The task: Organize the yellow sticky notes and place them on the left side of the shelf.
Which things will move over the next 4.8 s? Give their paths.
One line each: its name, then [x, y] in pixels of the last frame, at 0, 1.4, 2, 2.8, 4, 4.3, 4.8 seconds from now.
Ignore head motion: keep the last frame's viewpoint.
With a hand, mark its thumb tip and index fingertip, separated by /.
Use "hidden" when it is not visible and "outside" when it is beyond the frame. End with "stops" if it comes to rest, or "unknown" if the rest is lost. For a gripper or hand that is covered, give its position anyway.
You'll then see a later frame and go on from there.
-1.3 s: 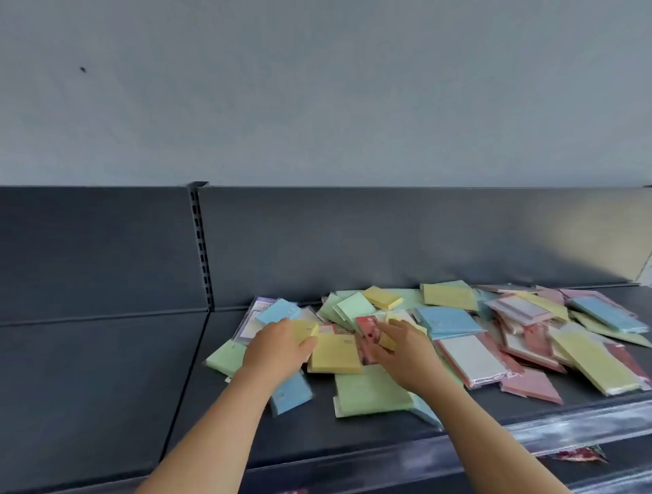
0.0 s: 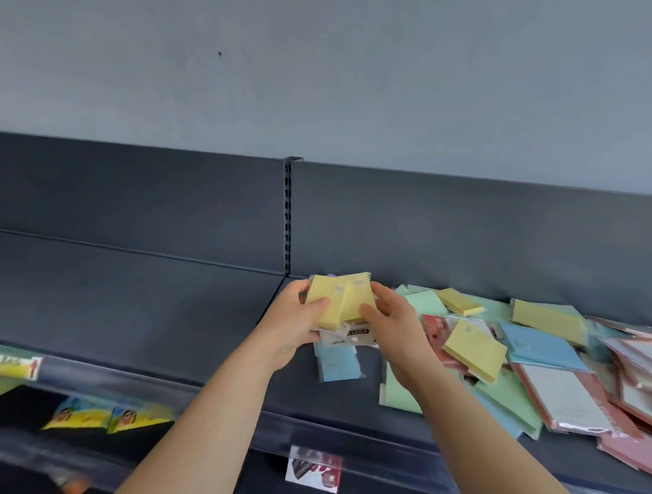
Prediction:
yellow sticky note packs: [339, 299] outside outside outside hidden hidden hidden
left hand: [327, 300]/[325, 285] outside outside outside [7, 272]/[38, 260] [80, 297]/[111, 282] [227, 295]/[237, 292]
right hand: [364, 308]/[358, 283] outside outside outside [27, 286]/[61, 285] [103, 322]/[136, 321] [254, 323]/[278, 316]

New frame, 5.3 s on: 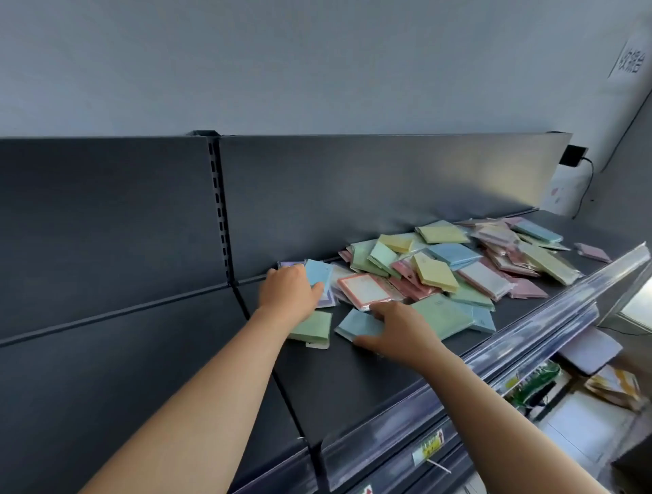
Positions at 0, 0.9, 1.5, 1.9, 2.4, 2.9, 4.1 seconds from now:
blue sticky note packs: [359, 325] [343, 288] [221, 343] outside hidden hidden hidden
left hand: [318, 280]/[299, 277] [306, 292]/[306, 288] [198, 336]/[185, 330] outside unknown
right hand: [353, 338]/[368, 319] [367, 299]/[373, 270] [243, 336]/[232, 334] [48, 411]/[30, 397] outside unknown

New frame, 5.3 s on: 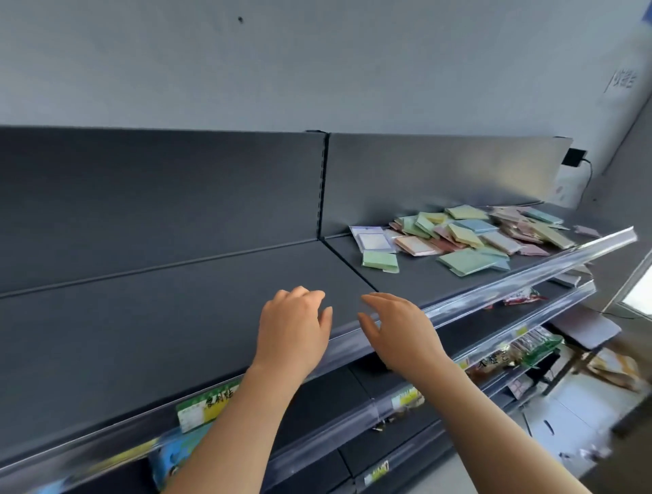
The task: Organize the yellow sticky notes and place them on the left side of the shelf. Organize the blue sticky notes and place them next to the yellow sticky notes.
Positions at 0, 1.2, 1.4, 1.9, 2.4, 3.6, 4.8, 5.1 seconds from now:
wide green sticky note packs: [468, 262] [469, 253] [472, 257] [473, 258] [464, 266] [219, 316] outside outside
left hand: [328, 300]/[321, 296] [415, 266]/[391, 265] [435, 272]/[406, 260] [472, 267]/[440, 256] [462, 269]/[437, 260] [213, 321]/[161, 301] outside outside
right hand: [360, 308]/[360, 291] [463, 260]/[453, 264] [475, 260]/[471, 252] [480, 259]/[474, 251] [466, 261]/[464, 258] [244, 297]/[241, 272] outside outside

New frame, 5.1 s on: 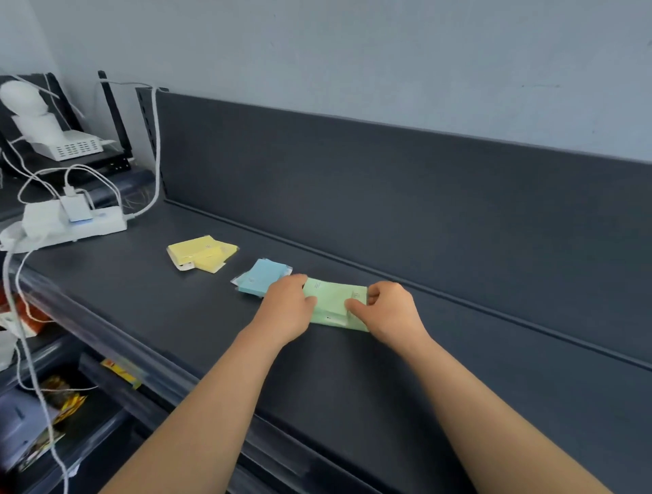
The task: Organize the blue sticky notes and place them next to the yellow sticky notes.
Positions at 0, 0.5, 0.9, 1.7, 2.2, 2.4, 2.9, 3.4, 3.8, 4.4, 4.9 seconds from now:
wide green sticky note packs: [335, 304] [338, 306] [346, 317] stops
left hand: [311, 292]/[310, 286] [313, 289]/[311, 300] [355, 303]/[359, 299] outside outside outside outside outside outside outside outside
right hand: [352, 302]/[368, 308] [362, 304]/[377, 319] [409, 323]/[422, 314] outside unknown

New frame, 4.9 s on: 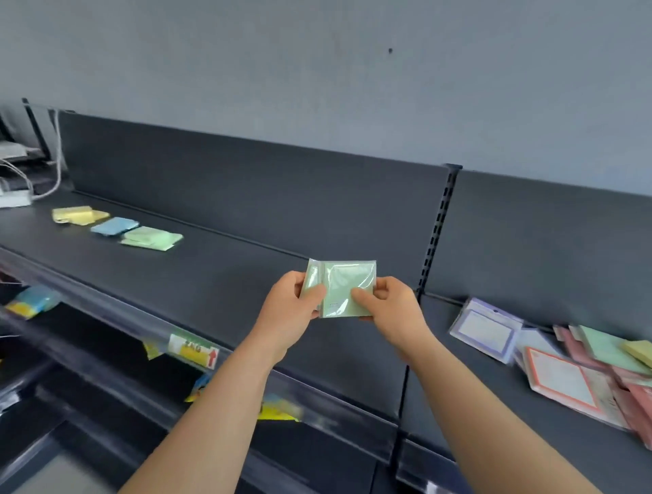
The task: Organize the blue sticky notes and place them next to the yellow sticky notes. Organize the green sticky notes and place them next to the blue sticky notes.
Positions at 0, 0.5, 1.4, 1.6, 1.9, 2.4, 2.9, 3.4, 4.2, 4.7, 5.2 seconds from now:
square green sticky note packs: [341, 288] [148, 272] [152, 224] [154, 227] [155, 229] stops
purple-bordered memo packs: [486, 329] [486, 329] [486, 329] [486, 329] [486, 329] [486, 329] [486, 329] [486, 329] [488, 329] [489, 313] [521, 340]
red-bordered memo pack: [562, 380] [562, 380] [562, 380] [562, 380] [562, 380] [562, 380] [562, 380] [562, 380] [550, 369] [558, 411] [558, 411]
left hand: [320, 288]/[321, 285] [123, 275]/[117, 263] [132, 222]/[131, 222] [137, 224]/[132, 232] [138, 224]/[132, 236] [147, 212]/[153, 215] [211, 241]/[221, 239] [351, 300]/[356, 297] [487, 331]/[462, 305] [489, 320]/[480, 315] [512, 341]/[507, 329]
right hand: [354, 290]/[361, 288] [165, 271]/[177, 271] [166, 226]/[176, 220] [165, 227]/[177, 222] [162, 228]/[175, 230] [171, 223]/[188, 222] [228, 256]/[244, 255] [375, 327]/[391, 322] [557, 386]/[553, 392] [579, 376]/[574, 365] [581, 365]/[553, 342]

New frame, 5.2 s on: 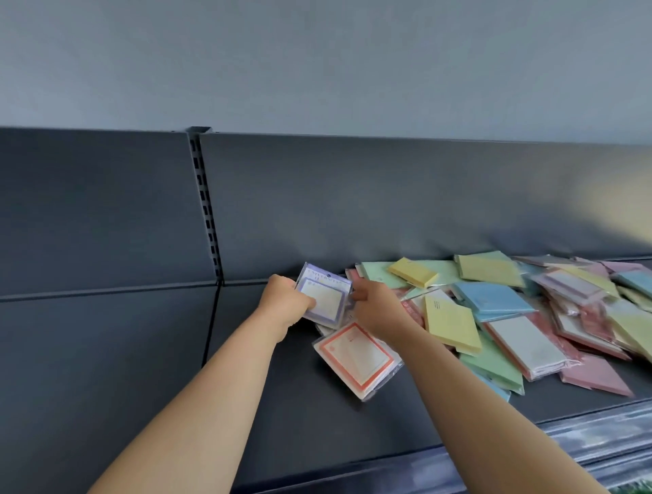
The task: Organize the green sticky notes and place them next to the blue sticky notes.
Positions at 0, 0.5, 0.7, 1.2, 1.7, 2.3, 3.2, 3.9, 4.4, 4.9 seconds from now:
purple-bordered memo packs: [323, 295] [279, 267] [237, 280] [50, 316] outside outside outside outside hidden hidden
left hand: [311, 303]/[305, 293] [260, 281]/[255, 257] [215, 302]/[213, 267] outside outside outside outside [118, 401]/[145, 372] [329, 363]/[327, 355] [398, 304]/[386, 307]
right hand: [363, 303]/[342, 289] [295, 276]/[307, 255] [256, 287]/[270, 263] [41, 330]/[68, 302] outside outside outside [200, 415]/[235, 372] [414, 401]/[423, 380] [435, 330]/[459, 307]

